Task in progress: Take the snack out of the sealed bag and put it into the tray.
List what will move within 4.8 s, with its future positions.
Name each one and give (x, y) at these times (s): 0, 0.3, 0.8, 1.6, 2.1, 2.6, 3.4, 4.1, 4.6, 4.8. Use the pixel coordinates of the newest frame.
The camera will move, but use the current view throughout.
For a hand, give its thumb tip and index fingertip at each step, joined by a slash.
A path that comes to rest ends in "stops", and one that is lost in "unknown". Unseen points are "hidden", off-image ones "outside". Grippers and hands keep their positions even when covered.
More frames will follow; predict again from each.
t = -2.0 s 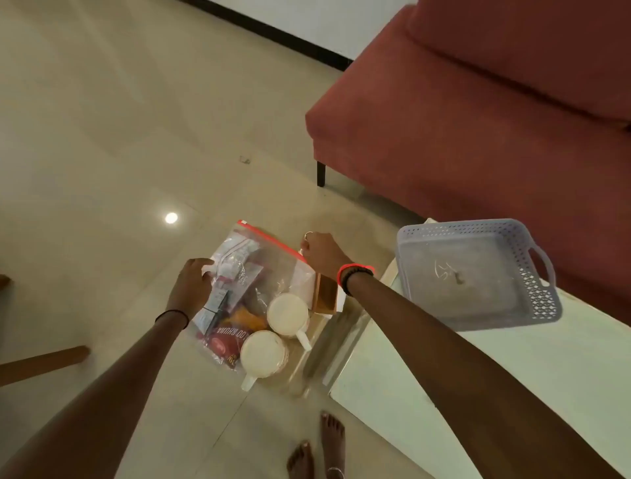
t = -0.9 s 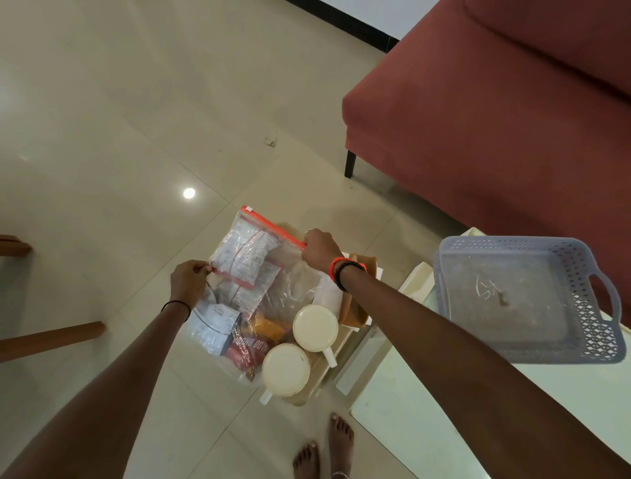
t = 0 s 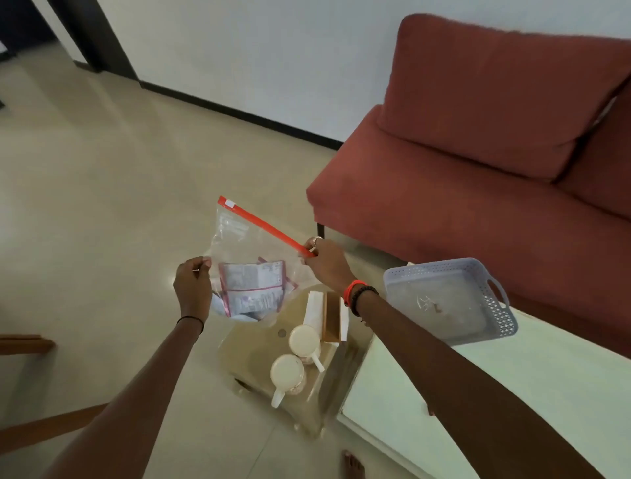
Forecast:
clear zip bag with red seal: (256, 265) (323, 275) (463, 311) (587, 338) (600, 362) (597, 339) outside (578, 365) (588, 367) (588, 367)
white snack packet with red seams: (252, 288) (315, 299) (454, 332) (610, 359) (606, 389) (603, 366) (621, 375) (573, 378) hidden hidden
left hand: (204, 263)/(205, 261) (276, 266)/(274, 262) (409, 287)/(406, 284) (558, 293)/(559, 288) (579, 297)/(572, 297) (593, 280)/(578, 283) (605, 285)/(592, 277) (556, 305)/(562, 302) (583, 342)/(561, 336) (555, 341)/(546, 338)
right hand: (303, 256)/(302, 256) (379, 278)/(375, 276) (513, 294)/(505, 295) outside/(616, 305) (607, 304)/(622, 305) outside outside (600, 381)/(601, 381) (610, 358)/(602, 354) (622, 361)/outside

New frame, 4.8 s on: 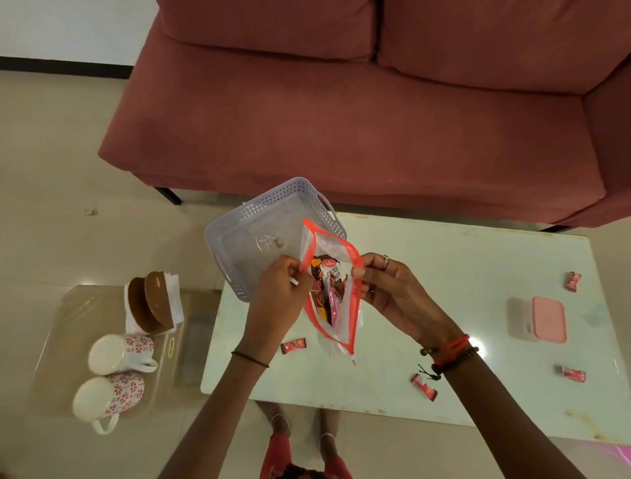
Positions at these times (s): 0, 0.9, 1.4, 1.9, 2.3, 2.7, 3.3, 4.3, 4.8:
clear zip bag with red seal: (330, 288) (333, 293) (322, 293) (318, 287) (274, 279) (253, 229) (229, 209) (242, 231) (304, 272)
white snack packet with red seams: hidden (305, 287) (299, 279) (292, 271) (287, 265) (333, 173) (326, 221) stops
pink snack packet: (334, 301) (322, 302) hidden hidden hidden (246, 249) (221, 227) (228, 244) (251, 246)
salted peanuts packet: (324, 271) hidden hidden hidden hidden (226, 225) (202, 206) (212, 220) (277, 260)
left hand: (309, 268)/(302, 268) (298, 263)/(292, 268) (286, 264)/(282, 271) (283, 258)/(280, 263) (247, 236)/(245, 246) (212, 197)/(212, 206) (193, 187)/(191, 196) (208, 204)/(206, 210) (267, 236)/(263, 245)
right hand: (353, 272)/(354, 271) (364, 275)/(364, 268) (290, 279)/(293, 276) (290, 276)/(291, 281) (283, 255)/(296, 242) (339, 167)/(344, 157) (335, 217)/(336, 214) (260, 201)/(265, 201) (302, 288)/(294, 287)

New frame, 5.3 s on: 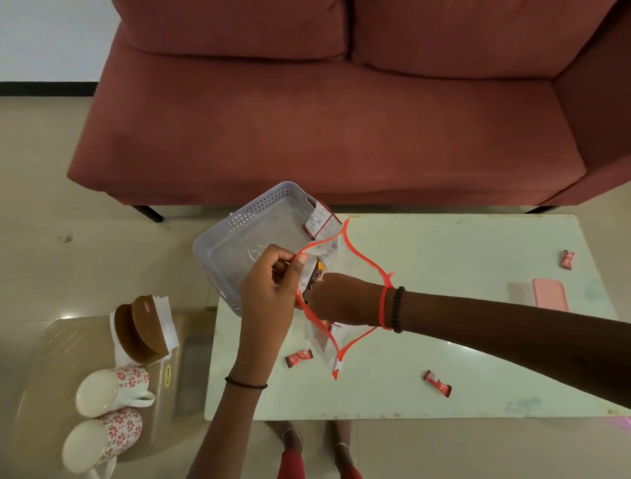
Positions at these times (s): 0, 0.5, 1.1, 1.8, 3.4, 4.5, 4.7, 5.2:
clear zip bag with red seal: (340, 291) (294, 274) (229, 222) (205, 212) (333, 301) (253, 282) (226, 264) (184, 238)
pink snack packet: (275, 258) (308, 257) (307, 165) (296, 199) stops
salted peanuts packet: (314, 277) (272, 267) (219, 226) (197, 218) (301, 297) (234, 167) (285, 152) (317, 231)
red, yellow and white moong dal packet: hidden (285, 303) (232, 244) (205, 230) (319, 315) (256, 297) (233, 290) (187, 257)
left hand: (300, 253)/(295, 264) (254, 237)/(249, 247) (189, 196)/(188, 204) (170, 191)/(170, 200) (288, 259)/(285, 273) (214, 249)/(212, 260) (186, 238)/(186, 248) (142, 215)/(142, 224)
right hand: (325, 296)/(317, 295) (325, 230)/(320, 227) (314, 163)/(319, 156) (305, 192)/(303, 189) (296, 274)/(296, 270) (279, 126)/(298, 115) (307, 116)/(324, 113) (315, 211)/(324, 210)

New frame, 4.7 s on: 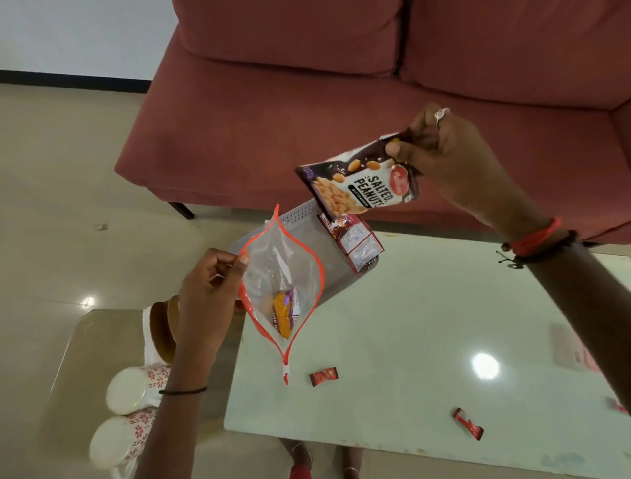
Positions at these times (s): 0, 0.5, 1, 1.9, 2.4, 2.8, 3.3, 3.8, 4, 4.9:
clear zip bag with red seal: (281, 284) (241, 253) (237, 237) (284, 275) (364, 335) (384, 358) (362, 350) (295, 358) (280, 335) (236, 269)
salted peanuts packet: (360, 179) (355, 249) (346, 254) stops
red, yellow and white moong dal packet: (286, 312) (246, 277) (240, 257) (276, 294) (339, 344) (349, 329) (340, 352) (289, 311) (295, 209) (322, 220)
left hand: (244, 253)/(245, 264) (204, 226)/(203, 236) (204, 212)/(204, 221) (254, 246)/(251, 258) (330, 297)/(326, 314) (353, 310)/(348, 321) (324, 301)/(317, 308) (253, 291)/(253, 302) (242, 282)/(238, 293) (203, 237)/(204, 246)
right hand: (387, 144)/(408, 144) (357, 229)/(366, 230) (348, 232)/(354, 229) (293, 267)/(283, 268) (343, 350)/(337, 340) (356, 345)/(352, 335) (344, 329)/(329, 325) (323, 282)/(290, 269) (333, 194)/(305, 183) (325, 219)/(331, 214)

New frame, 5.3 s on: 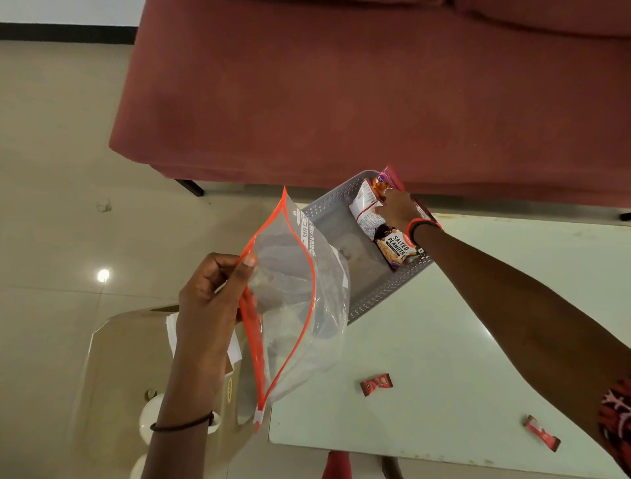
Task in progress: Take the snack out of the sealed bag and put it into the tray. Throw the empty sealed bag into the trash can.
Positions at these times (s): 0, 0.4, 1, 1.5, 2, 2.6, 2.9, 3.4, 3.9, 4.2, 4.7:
clear zip bag with red seal: (294, 298) (311, 302) (384, 350) (535, 478) outside outside outside outside outside outside outside
left hand: (252, 258)/(254, 270) (285, 267)/(284, 281) (337, 330)/(337, 322) outside outside outside outside outside outside outside outside
right hand: (378, 208)/(385, 208) (392, 249)/(378, 206) (464, 367)/(480, 359) outside outside outside outside outside outside outside outside

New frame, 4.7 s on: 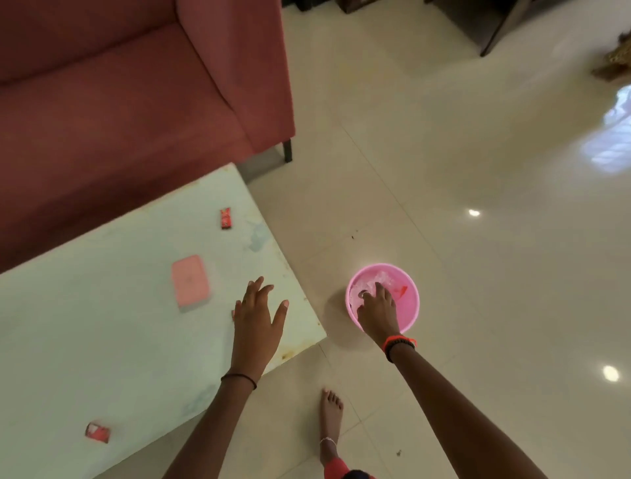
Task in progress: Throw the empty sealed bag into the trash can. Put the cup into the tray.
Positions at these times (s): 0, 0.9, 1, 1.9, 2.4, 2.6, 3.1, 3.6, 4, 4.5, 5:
left hand: (285, 301)/(274, 289) outside outside outside outside outside outside outside outside outside outside
right hand: (366, 305)/(363, 292) (25, 455)/(22, 429) outside outside outside outside outside outside outside outside outside

